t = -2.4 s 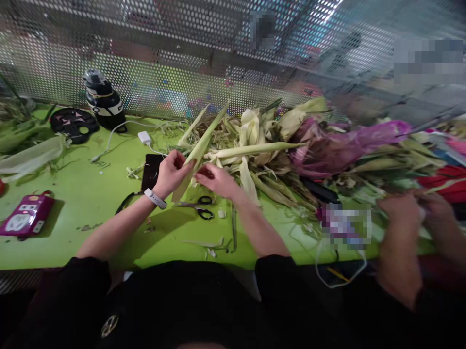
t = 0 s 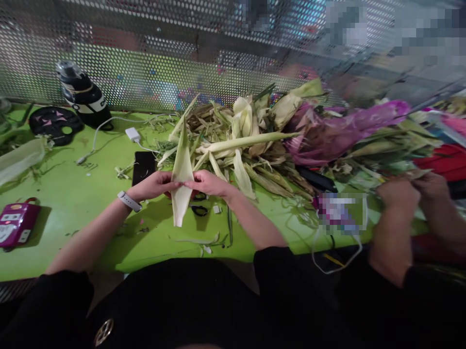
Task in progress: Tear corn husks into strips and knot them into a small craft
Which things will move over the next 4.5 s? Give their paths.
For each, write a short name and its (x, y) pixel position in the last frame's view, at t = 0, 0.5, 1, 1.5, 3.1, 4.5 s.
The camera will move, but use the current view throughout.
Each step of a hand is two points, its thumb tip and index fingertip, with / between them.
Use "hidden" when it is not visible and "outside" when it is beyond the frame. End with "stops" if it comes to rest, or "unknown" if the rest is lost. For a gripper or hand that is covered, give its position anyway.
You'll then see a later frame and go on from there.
pale green corn husk: (181, 176) (183, 178) (181, 175) (182, 178) (93, 126) (190, 191)
pale green corn husk strip: hidden hidden hidden hidden (257, 135) (174, 166)
left hand: (182, 188)/(183, 188) (181, 190)/(184, 189) (180, 186)/(176, 188) (181, 187)/(182, 188) (97, 132)/(99, 131) (192, 211)/(191, 209)
right hand: (180, 189)/(181, 187) (183, 189)/(181, 187) (182, 186)/(183, 186) (182, 189)/(182, 188) (242, 141)/(241, 144) (191, 164)/(194, 165)

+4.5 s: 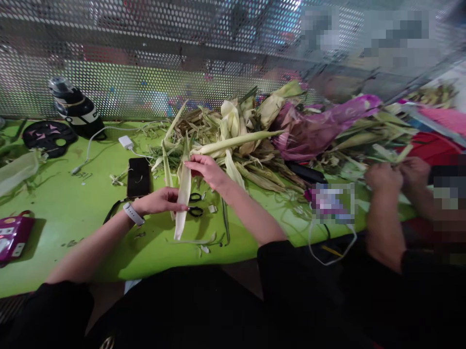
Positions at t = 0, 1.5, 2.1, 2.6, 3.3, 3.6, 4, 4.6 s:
pale green corn husk: (183, 192) (174, 184) (182, 191) (183, 194) (187, 197) (188, 197) (188, 198) (188, 208)
pale green corn husk strip: (167, 170) (189, 188) (189, 180) stops
left hand: (187, 212)/(186, 210) (175, 188)/(168, 186) (182, 196)/(178, 198) (183, 201)/(183, 203) (184, 207)/(185, 209) (185, 208)/(187, 210) (185, 209)/(190, 211) (187, 219)/(185, 225)
right hand: (183, 166)/(186, 167) (188, 176)/(194, 173) (181, 194)/(186, 195) (182, 200)/(180, 200) (184, 209)/(180, 207) (185, 211)/(179, 209) (185, 211)/(180, 210) (187, 220)/(188, 221)

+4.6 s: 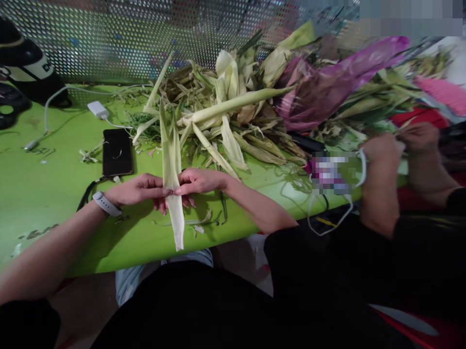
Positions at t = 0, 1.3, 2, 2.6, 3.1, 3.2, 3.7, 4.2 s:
pale green corn husk: (172, 182) (172, 169) (84, 130) (157, 169) (152, 171) stops
pale green corn husk strip: (174, 149) (174, 149) (174, 149) (180, 162) (181, 157) (177, 157) (166, 165) (168, 169)
left hand: (173, 197)/(172, 205) (168, 185)/(161, 191) (90, 131)/(99, 138) (168, 174)/(163, 170) (162, 167)/(145, 169) (163, 166)/(148, 164) (170, 175)/(171, 179) (169, 180)/(167, 187)
right hand: (173, 199)/(176, 200) (172, 186)/(180, 188) (230, 118)/(234, 126) (174, 158)/(184, 166) (182, 159)/(187, 163) (178, 163)/(184, 166) (169, 177)/(174, 176) (168, 181)/(172, 181)

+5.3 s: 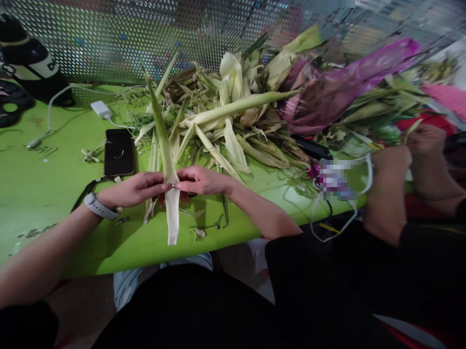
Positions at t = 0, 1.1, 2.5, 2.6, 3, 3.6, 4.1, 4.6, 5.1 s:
pale green corn husk: (154, 165) (154, 165) (153, 173) (154, 175) (157, 176) (159, 177) (166, 176) (167, 172) (155, 120)
pale green corn husk strip: (170, 176) (106, 136) (174, 171) (174, 172) (175, 173) (173, 175) hidden hidden hidden
left hand: (171, 189)/(165, 197) (101, 139)/(105, 146) (155, 171)/(145, 175) (157, 176)/(147, 180) (162, 174)/(154, 178) (163, 176)/(156, 178) (166, 170)/(159, 170) (169, 169)/(166, 172) (166, 165)/(170, 162)
right hand: (174, 189)/(169, 190) (222, 125)/(227, 133) (167, 180)/(179, 182) (167, 181)/(179, 183) (166, 181)/(179, 186) (168, 179)/(176, 182) (166, 180)/(175, 182) (164, 177)/(174, 178) (162, 187)/(165, 187)

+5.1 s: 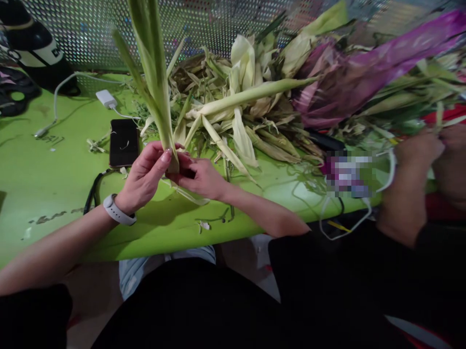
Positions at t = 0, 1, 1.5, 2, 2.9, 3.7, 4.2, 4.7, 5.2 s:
pale green corn husk: (160, 107) (141, 120) (145, 123) (150, 111) (143, 125) (152, 130) (163, 129) (166, 129) (161, 131)
left hand: (171, 154)/(175, 151) (161, 148)/(168, 148) (160, 150)/(168, 143) (163, 151)/(168, 139) (159, 149)/(163, 137) (169, 157)/(170, 143) (171, 161)/(180, 149) (169, 158)/(181, 152) (172, 160)/(178, 155)
right hand: (167, 178)/(170, 178) (171, 172)/(173, 170) (170, 175)/(171, 177) (166, 181)/(170, 181) (172, 169)/(175, 172) (187, 163)/(191, 164) (174, 178)/(177, 180) (176, 179)/(177, 181) (173, 169)/(179, 173)

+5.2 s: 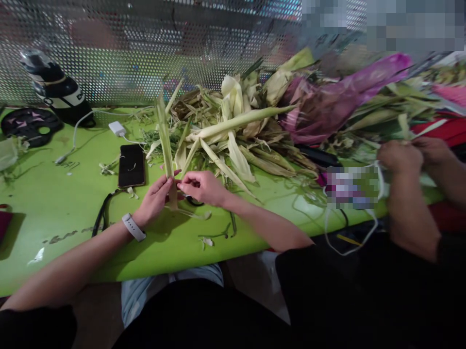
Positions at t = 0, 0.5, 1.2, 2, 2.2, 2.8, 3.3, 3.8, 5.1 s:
pale green corn husk: (167, 155) (191, 155) (193, 153) (203, 163) (186, 176) (167, 149) (178, 152) (182, 157) (186, 141)
left hand: (177, 179)/(182, 174) (181, 179)/(171, 180) (181, 180)/(176, 176) (176, 184)/(173, 190) (172, 186)/(169, 190) (120, 114)/(135, 107) (184, 163)/(185, 170) (184, 167)/(182, 177) (166, 176)/(174, 181)
right hand: (177, 188)/(183, 191) (182, 172)/(186, 174) (184, 173)/(187, 175) (245, 117)/(237, 113) (199, 169)/(195, 170) (199, 178)/(198, 185) (174, 169)/(181, 178) (179, 146)/(188, 163) (172, 143)/(177, 154)

